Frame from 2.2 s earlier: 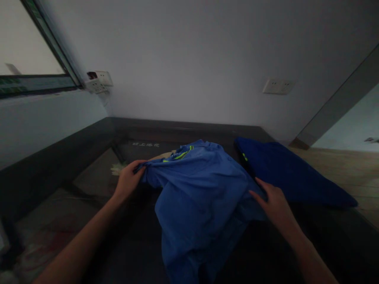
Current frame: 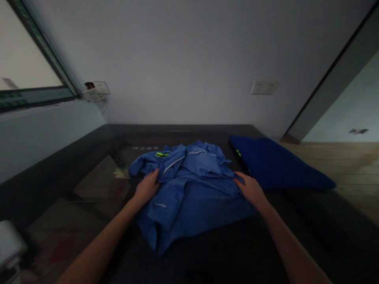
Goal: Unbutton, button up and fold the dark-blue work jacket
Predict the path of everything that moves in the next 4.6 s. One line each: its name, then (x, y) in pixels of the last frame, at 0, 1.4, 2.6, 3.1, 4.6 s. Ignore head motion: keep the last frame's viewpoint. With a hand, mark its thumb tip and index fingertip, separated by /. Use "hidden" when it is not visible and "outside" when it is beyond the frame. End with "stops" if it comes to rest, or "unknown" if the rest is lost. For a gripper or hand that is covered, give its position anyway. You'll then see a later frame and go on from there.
blue work jacket with neon chest stripes: (192, 191) (185, 189) (195, 213) (192, 210) (191, 213)
left hand: (157, 183)/(160, 169) (164, 183)/(167, 172) (168, 174)/(172, 170) (153, 154)/(155, 152) (151, 164)/(154, 157)
right hand: (234, 177)/(232, 174) (231, 181)/(233, 166) (212, 182)/(209, 172) (223, 166)/(215, 166) (220, 169)/(219, 165)

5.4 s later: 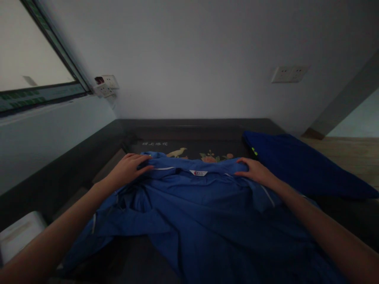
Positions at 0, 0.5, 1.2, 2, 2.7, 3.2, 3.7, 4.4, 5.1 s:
blue work jacket with neon chest stripes: (203, 219) (203, 222) (206, 218) (201, 193) (198, 183) (200, 193) (198, 203) (196, 203) (194, 205)
left hand: (153, 167)/(152, 160) (162, 181)/(162, 171) (162, 162)/(159, 164) (172, 138)/(173, 135) (178, 137)/(178, 133) (171, 189)/(177, 184) (153, 230)/(166, 212) (83, 208)/(72, 204) (51, 200)/(37, 200)
right hand: (235, 172)/(235, 164) (241, 176)/(242, 178) (247, 168)/(246, 165) (235, 137)/(234, 135) (228, 135)/(227, 134) (226, 183)/(217, 178) (232, 233)/(224, 210) (192, 272)/(180, 250) outside/(111, 275)

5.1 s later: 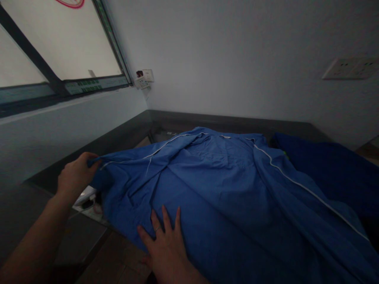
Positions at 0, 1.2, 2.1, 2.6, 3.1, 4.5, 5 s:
blue work jacket with neon chest stripes: (212, 193) (225, 194) (213, 186) (217, 189) (219, 193) (229, 197) (231, 195)
left hand: (104, 159)/(95, 159) (185, 278)/(195, 240) (136, 213)/(143, 203) (126, 226)/(133, 215) (132, 227)/(139, 211) (238, 156)/(240, 150) (236, 149)/(236, 145)
right hand: (132, 265)/(138, 227) (219, 228)/(213, 219) (197, 139)/(202, 133) (222, 139)/(223, 136) (212, 160)/(212, 155) (238, 279)/(234, 250) (241, 283)/(239, 276)

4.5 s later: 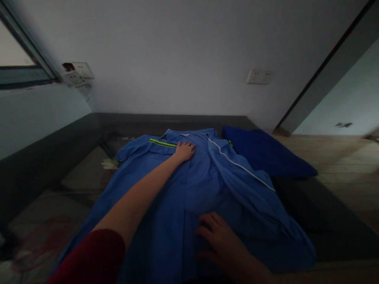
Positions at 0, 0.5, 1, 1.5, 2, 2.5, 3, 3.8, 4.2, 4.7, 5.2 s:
blue work jacket with neon chest stripes: (189, 191) (191, 189) (193, 190) (189, 194) (188, 196) (184, 195) (189, 185) (187, 177) (187, 178) stops
left hand: (195, 151)/(197, 145) (194, 145)/(194, 141) (189, 147)/(193, 142) outside/(102, 280) outside (69, 238)/(89, 231) (127, 142)/(124, 147) (117, 130)/(114, 127) (115, 144)/(113, 146) (118, 135)/(118, 138) (120, 158)/(119, 149)
right hand: (200, 261)/(195, 237) (201, 264)/(199, 258) (207, 254)/(205, 256) (198, 248)/(184, 254) (194, 276)/outside (188, 269)/(184, 261) (177, 144)/(175, 140) (178, 134)/(181, 134) stops

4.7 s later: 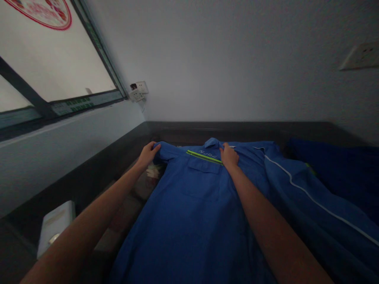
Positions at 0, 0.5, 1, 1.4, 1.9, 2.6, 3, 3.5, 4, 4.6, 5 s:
blue work jacket with neon chest stripes: (234, 211) (233, 210) (230, 206) (228, 203) (227, 204) (230, 203) (231, 206) (234, 204) (235, 206) (234, 207) (240, 223)
left hand: (161, 145)/(160, 148) (160, 168)/(161, 159) (195, 148)/(197, 147) (205, 148)/(203, 149) (203, 142)/(204, 144) (206, 142)/(209, 137) (218, 156)/(222, 151) (229, 156)/(232, 151) (225, 162)/(225, 154) (224, 161)/(225, 153) (226, 162)/(230, 156)
right hand: (221, 149)/(223, 147) (220, 149)/(222, 148) (220, 150)/(222, 148) (222, 147)/(223, 146) (220, 148)/(221, 147) (225, 147)/(225, 145) (229, 147)/(229, 149) (232, 146)/(233, 148) (228, 155)/(231, 154) (231, 155)/(232, 152) (242, 166)/(241, 163)

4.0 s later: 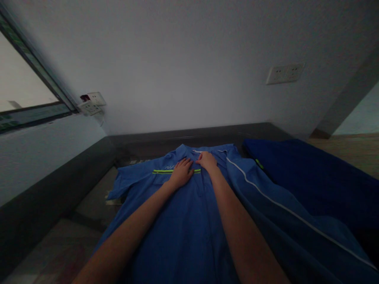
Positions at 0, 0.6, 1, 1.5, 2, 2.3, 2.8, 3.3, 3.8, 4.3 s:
blue work jacket with neon chest stripes: (207, 213) (205, 215) (209, 233) (208, 239) (209, 227) (215, 226) (217, 245) (213, 271) (198, 266) (200, 265)
left hand: (193, 170)/(193, 162) (192, 170)/(193, 161) (194, 170)/(197, 163) (198, 168)/(204, 160) (248, 156)/(235, 153) (243, 159)/(235, 154) (242, 146)/(238, 144) (210, 146)/(210, 147) (203, 159)/(200, 156) (199, 165)/(197, 163)
right hand: (196, 162)/(198, 160) (197, 163)/(199, 159) (201, 175)/(201, 171) (345, 236)/(325, 216) (363, 264)/(360, 261) outside unknown

